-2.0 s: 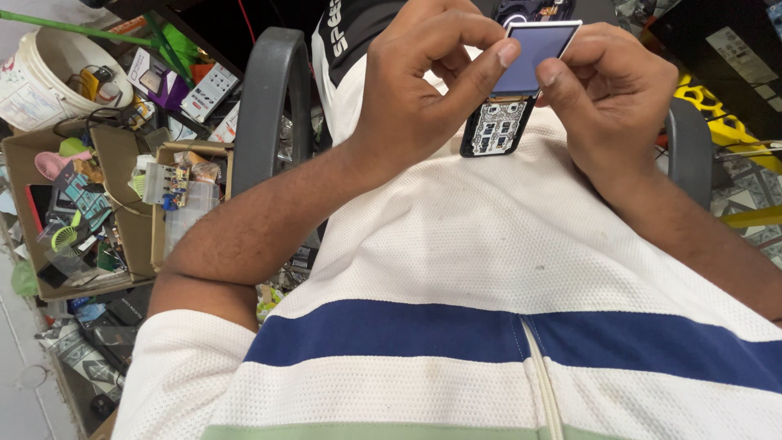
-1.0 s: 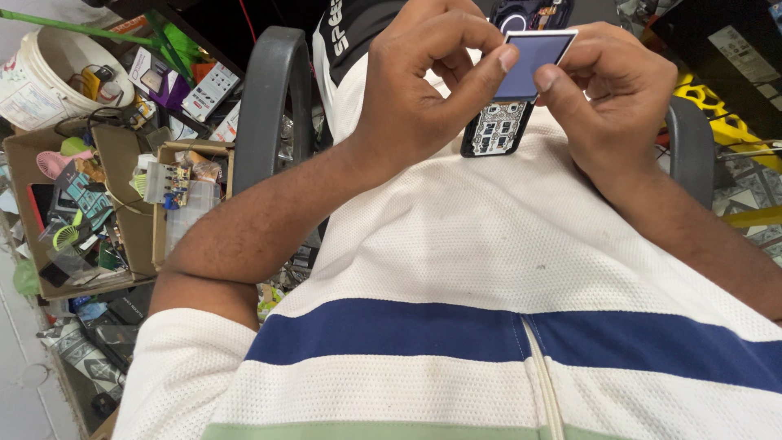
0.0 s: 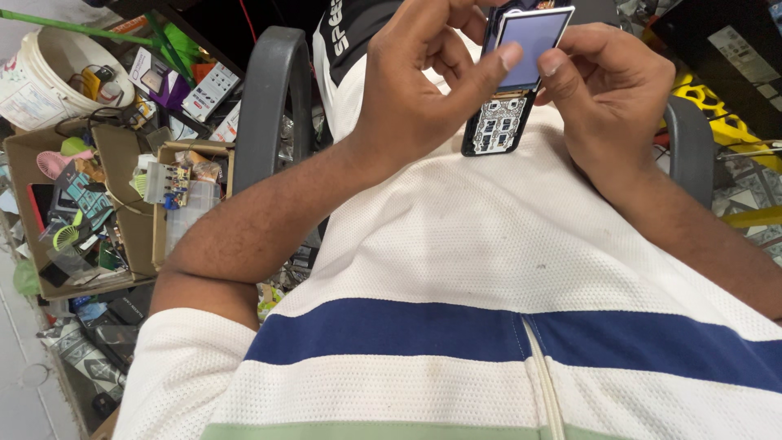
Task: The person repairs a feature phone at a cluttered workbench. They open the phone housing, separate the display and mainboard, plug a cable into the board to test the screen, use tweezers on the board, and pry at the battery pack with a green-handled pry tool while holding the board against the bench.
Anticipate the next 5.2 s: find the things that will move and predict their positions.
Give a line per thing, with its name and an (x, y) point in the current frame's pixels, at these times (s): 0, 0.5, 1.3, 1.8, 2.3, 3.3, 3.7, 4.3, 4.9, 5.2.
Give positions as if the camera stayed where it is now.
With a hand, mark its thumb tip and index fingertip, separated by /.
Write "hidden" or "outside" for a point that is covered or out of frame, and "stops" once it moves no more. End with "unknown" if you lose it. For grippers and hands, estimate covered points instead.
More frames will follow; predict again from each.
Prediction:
phone mainboard with attached display: (513, 90) (510, 85) (498, 78) (480, 37) hidden hidden hidden hidden outside (373, 19)
black phone housing: (513, 88) (510, 80) (500, 75) (480, 35) (481, 49) (520, 34) (519, 27) (443, 24) outside (375, 18)
red phone battery: hidden hidden hidden hidden (479, 68) (497, 88) (499, 89) (473, 129) hidden hidden
left hand: (506, 56)/(491, 16) (501, 59)/(481, 14) (503, 76)/(489, 6) (482, 11)/outside (465, 9)/outside (497, 39)/(522, 34) (503, 39)/(525, 39) outside outside outside
right hand: (544, 56)/(543, 49) (544, 60)/(579, 10) (547, 71)/(557, 5) (520, 62)/(520, 27) (472, 134)/(498, 68) (530, 54)/(563, 19) (538, 41)/(564, 4) (462, 163)/(447, 100) unknown

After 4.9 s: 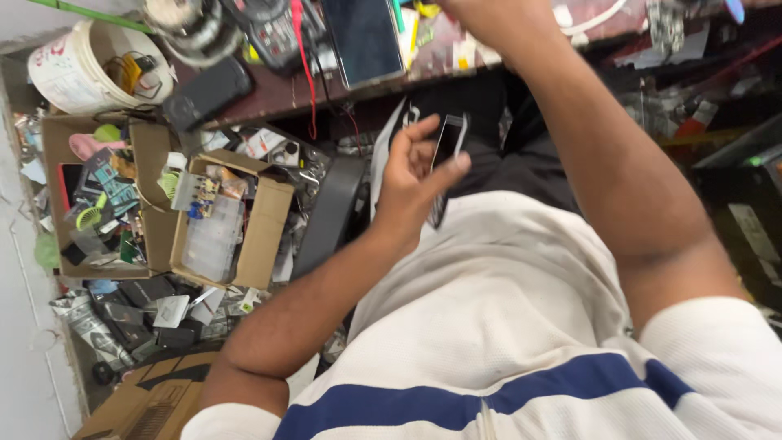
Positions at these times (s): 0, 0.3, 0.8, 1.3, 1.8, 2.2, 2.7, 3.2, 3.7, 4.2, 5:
phone mainboard with attached display: (445, 165) (432, 193) (447, 163) (457, 192) (485, 92) (502, 105) (523, 99) (524, 113) (524, 117) (526, 111) (525, 138)
black phone housing: (447, 169) (433, 193) (445, 160) (457, 191) (483, 91) (500, 102) (522, 88) (522, 103) (523, 107) (527, 103) (526, 134)
metal tweezers: hidden hidden hidden (557, 152) (622, 35) (591, 65) (634, 61) (637, 69) (627, 69) (616, 63) (617, 87)
left hand: (463, 156)/(441, 118) (458, 172)/(434, 144) (445, 165)/(423, 129) (446, 168)/(434, 166) (486, 118)/(445, 87) (501, 142)/(480, 70) (485, 112)/(509, 69) (488, 125)/(511, 77) (488, 132)/(509, 85) (498, 109)/(515, 82) (510, 129)/(516, 113)

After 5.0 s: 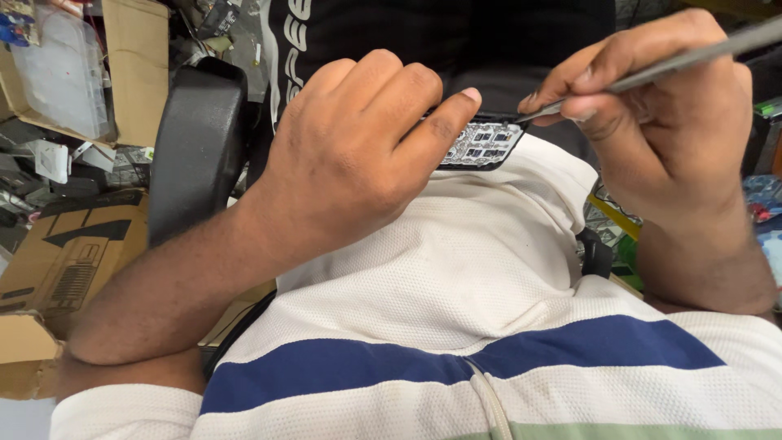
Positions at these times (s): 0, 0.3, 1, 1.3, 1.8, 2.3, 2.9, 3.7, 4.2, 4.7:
phone mainboard with attached display: (470, 145) (469, 178) (448, 134) (447, 128) (447, 124) (447, 131) (446, 124) (478, 60) (484, 67) (457, 20)
black phone housing: (474, 137) (471, 176) (453, 132) (451, 126) (451, 122) (451, 127) (448, 122) (474, 115) (506, 127) (524, 129)
metal tweezers: (654, 73) (584, 94) (616, 268) (555, 265) (587, 265) (560, 257) (560, 253) (646, 199) (632, 68) (686, 119)
left hand: (454, 114)/(468, 93) (452, 149)/(466, 134) (416, 153)/(446, 83) (421, 158)/(438, 75) (414, 159)/(433, 72) (419, 166)/(432, 75) (477, 169)/(443, 73) (438, 94)/(464, 53) (444, 77)/(490, 72) (398, 81)/(467, 23)
right hand: (578, 95)/(603, 71) (543, 125)/(551, 108) (526, 227)/(572, 228) (497, 214)/(523, 223) (513, 211)/(556, 221) (504, 205)/(530, 220) (509, 216)/(533, 229) (628, 241)/(621, 156) (543, 190)/(576, 59) (554, 210)/(617, 57)

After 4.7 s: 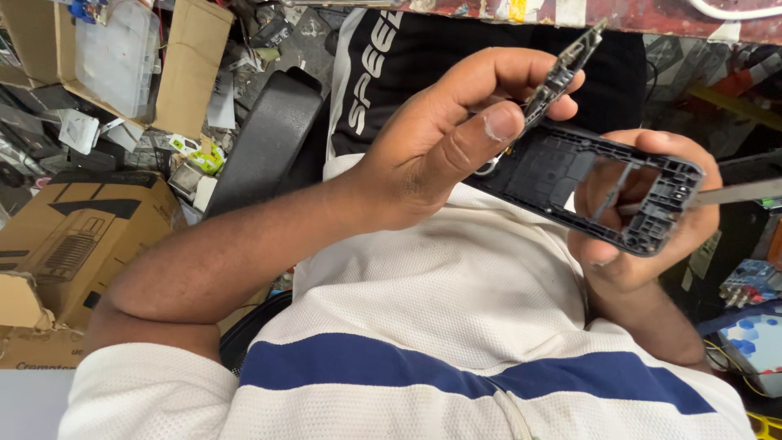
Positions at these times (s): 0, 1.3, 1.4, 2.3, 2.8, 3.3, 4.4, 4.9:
phone mainboard with attached display: (550, 88) (482, 209) (481, 205) (514, 311) (518, 324) (518, 318) (442, 240) (411, 4)
black phone housing: (580, 181) (549, 272) (542, 288) hidden hidden hidden (509, 249) hidden
metal tweezers: (715, 196) (676, 281) (696, 246) (604, 309) (592, 313) (600, 273) (581, 249) hidden
left hand: (500, 126)/(548, 90) (452, 269)/(505, 137) (448, 265)/(507, 137) (461, 329)/(535, 253) (471, 342)/(537, 270) (472, 338)/(535, 263) (429, 280)/(480, 172) outside
right hand: (592, 254)/(659, 137) (587, 311)/(640, 218) (659, 257)/(661, 184) (643, 314)/(608, 294) (620, 321)/(570, 291) (620, 267)/(635, 260) (530, 261)/(526, 231) (692, 60)/(739, 51)

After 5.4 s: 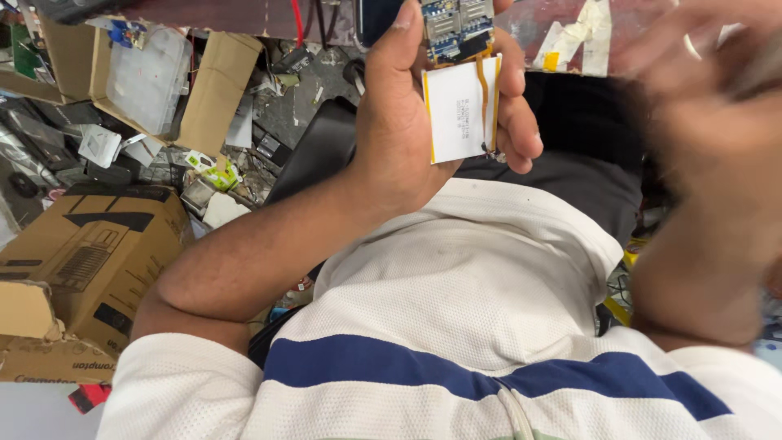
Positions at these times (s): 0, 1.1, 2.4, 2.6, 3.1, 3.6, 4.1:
phone mainboard with attached display: (461, 59) (515, 70) (563, 120) (565, 123) (570, 125) (574, 122) (609, 139)
metal tweezers: hidden (685, 164) (750, 237) (688, 269) (641, 283) (644, 287) (716, 254)
left hand: (391, 6)/(499, 69) (474, 63)/(538, 45) (513, 146)/(573, 129) (515, 149)/(570, 146) (519, 154)/(575, 162) (520, 157)/(572, 154) (532, 187)/(588, 179)

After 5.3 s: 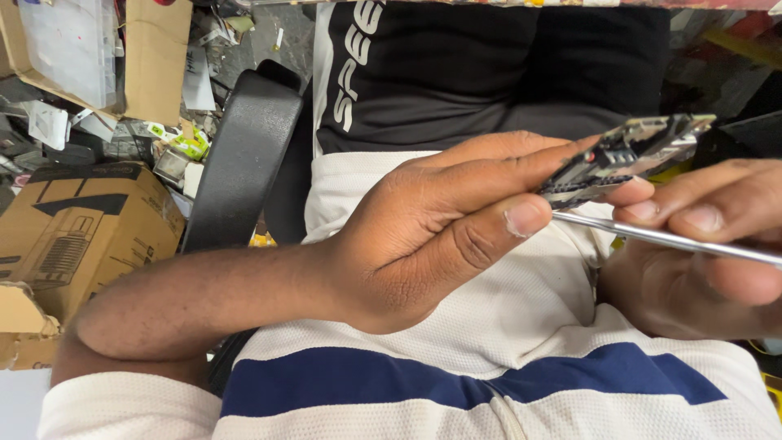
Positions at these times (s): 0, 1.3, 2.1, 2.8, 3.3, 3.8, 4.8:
phone mainboard with attached display: (615, 163) (602, 151) (572, 94) (607, 121) (614, 141) (622, 149) (616, 171)
metal tweezers: (684, 242) (661, 219) (601, 233) (546, 246) (543, 314) (543, 309) (535, 333)
left hand: (510, 220)/(568, 162) (512, 198)/(559, 174) (503, 178)/(568, 169) (502, 192)/(566, 166) (503, 215)/(568, 203) (509, 219)/(571, 189) (503, 229)/(562, 205)
right hand: (740, 283)/(692, 223) (714, 245)/(666, 213) (684, 249)/(677, 244) (528, 215)/(556, 186) (529, 221)/(561, 216) (520, 213)/(565, 203) (529, 234)/(558, 235)

